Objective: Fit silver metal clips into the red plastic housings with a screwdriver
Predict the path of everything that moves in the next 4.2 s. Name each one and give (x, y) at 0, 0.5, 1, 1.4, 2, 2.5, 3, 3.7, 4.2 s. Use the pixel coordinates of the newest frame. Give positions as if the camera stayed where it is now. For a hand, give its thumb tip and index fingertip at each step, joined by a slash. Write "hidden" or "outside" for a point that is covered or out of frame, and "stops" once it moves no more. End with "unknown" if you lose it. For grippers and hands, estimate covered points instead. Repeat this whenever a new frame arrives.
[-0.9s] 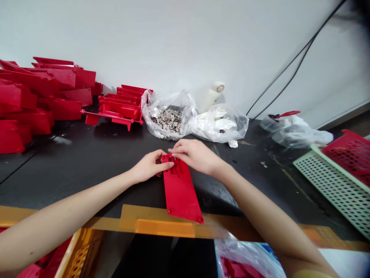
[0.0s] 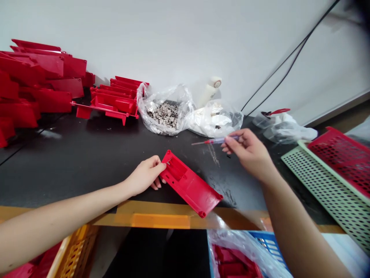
red plastic housing: (190, 184) (196, 190) (198, 190) (197, 190) (197, 193) (195, 194) (195, 195) (197, 194) (198, 193)
purple-handled screwdriver: (219, 141) (203, 143) (199, 148) (194, 153) (193, 155) (192, 161) (193, 164) (190, 157) (194, 157)
left hand: (166, 164)/(160, 170) (171, 176)/(166, 177) (176, 186)/(168, 182) (177, 182)/(171, 187) (174, 190)/(172, 200) (176, 196)/(173, 203) (176, 193)/(171, 202) (179, 195)/(172, 205) (180, 193)/(174, 205)
right hand: (223, 138)/(227, 138) (208, 113)/(208, 130) (193, 137)/(196, 152) (183, 144)/(192, 159) (176, 150)/(198, 161) (174, 157)/(191, 167) (174, 160)/(196, 170) (174, 147)/(188, 164) (178, 147)/(194, 165)

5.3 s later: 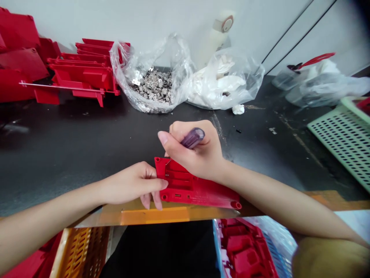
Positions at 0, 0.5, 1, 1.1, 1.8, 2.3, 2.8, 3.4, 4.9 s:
red plastic housing: (195, 185) (196, 185) (196, 184) (196, 184) (196, 185) (196, 186) (196, 185) (197, 185) (186, 170)
purple-handled screwdriver: (183, 145) (182, 140) (183, 141) (183, 141) (182, 141) (183, 145) (184, 140) (184, 139) (282, 127)
left hand: (172, 189)/(163, 201) (176, 192)/(166, 200) (173, 191)/(166, 201) (172, 189)/(167, 200) (173, 190)/(166, 202) (172, 192)/(163, 200) (175, 189)/(167, 201) (174, 186)/(166, 201) (150, 158)/(146, 157)
right hand: (155, 140)/(192, 155) (158, 131)/(187, 149) (160, 131)/(187, 151) (160, 132)/(188, 151) (158, 132)/(184, 149) (158, 139)/(193, 152) (156, 138)/(185, 150) (159, 126)/(183, 147) (273, 97)/(244, 124)

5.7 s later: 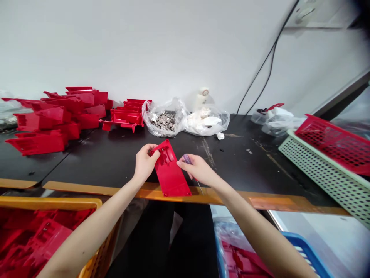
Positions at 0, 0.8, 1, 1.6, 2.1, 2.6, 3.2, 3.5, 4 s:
red plastic housing: (170, 170) (174, 155) (169, 164) (168, 166) (167, 168) (169, 169) (168, 166) (169, 168) (170, 171)
purple-handled screwdriver: (191, 168) (211, 135) (194, 157) (185, 165) (185, 164) (185, 167) (186, 167) (187, 170) (187, 170)
left hand: (157, 152)/(158, 149) (170, 162)/(176, 164) (172, 173)/(172, 185) unknown
right hand: (178, 162)/(181, 167) (217, 136)/(217, 138) (195, 156)/(190, 156) (184, 168)/(179, 166) (186, 168)/(178, 166) (189, 168)/(177, 168) (187, 169)/(180, 172) (187, 171)/(181, 174) (186, 173)/(181, 174)

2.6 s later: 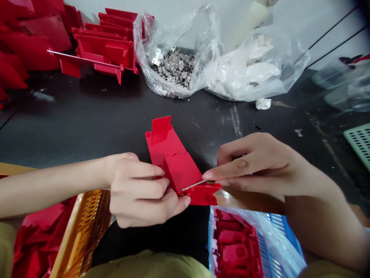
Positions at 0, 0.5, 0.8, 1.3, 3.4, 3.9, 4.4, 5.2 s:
red plastic housing: (176, 164) (175, 156) (176, 158) (175, 156) (172, 156) hidden hidden (162, 182)
purple-handled screwdriver: (217, 178) (215, 171) (213, 173) (213, 172) (210, 170) (212, 172) (238, 127) (209, 130)
left hand: (179, 194)/(173, 205) (177, 186)/(170, 190) (178, 187)/(169, 197) (164, 172)/(177, 178) (163, 175)/(167, 173) unknown
right hand: (223, 179)/(199, 181) (215, 177)/(200, 177) (214, 177)/(201, 179) (210, 178)/(199, 177) (206, 176)/(208, 175) (206, 179)/(210, 180) (241, 122)/(235, 133) (208, 131)/(205, 133)

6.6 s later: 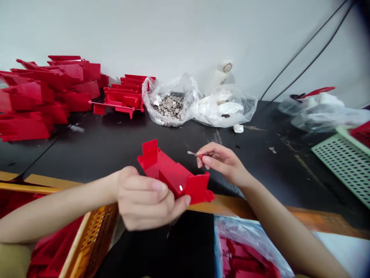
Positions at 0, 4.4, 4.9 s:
purple-handled screwdriver: (205, 158) (199, 162) (199, 164)
right hand: (202, 159)/(197, 157) (193, 164)/(201, 165) (196, 168)/(195, 168)

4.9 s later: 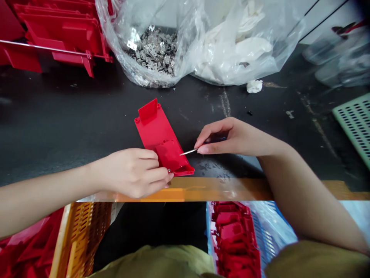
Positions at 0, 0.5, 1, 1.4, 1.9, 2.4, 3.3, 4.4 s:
red plastic housing: (162, 141) (164, 142) (161, 145) (160, 148) (158, 148) (157, 147) (153, 144) (153, 139)
purple-handled screwdriver: (203, 146) (209, 152) (198, 159) (200, 162) (196, 166) (193, 164) (187, 162) (186, 157)
left hand: (164, 179)/(167, 181) (170, 163)/(183, 142) (163, 166)/(178, 151) (167, 170)/(176, 148) (162, 165)/(176, 148) (171, 171)/(176, 144) (161, 168)/(171, 146) (163, 161)/(170, 139)
right hand: (199, 154)/(196, 151) (206, 164)/(199, 160) (192, 169)/(188, 166) (194, 167)/(189, 169) (191, 169)/(191, 171) (186, 167)/(186, 168) (180, 165)/(181, 165) (177, 159)/(182, 168)

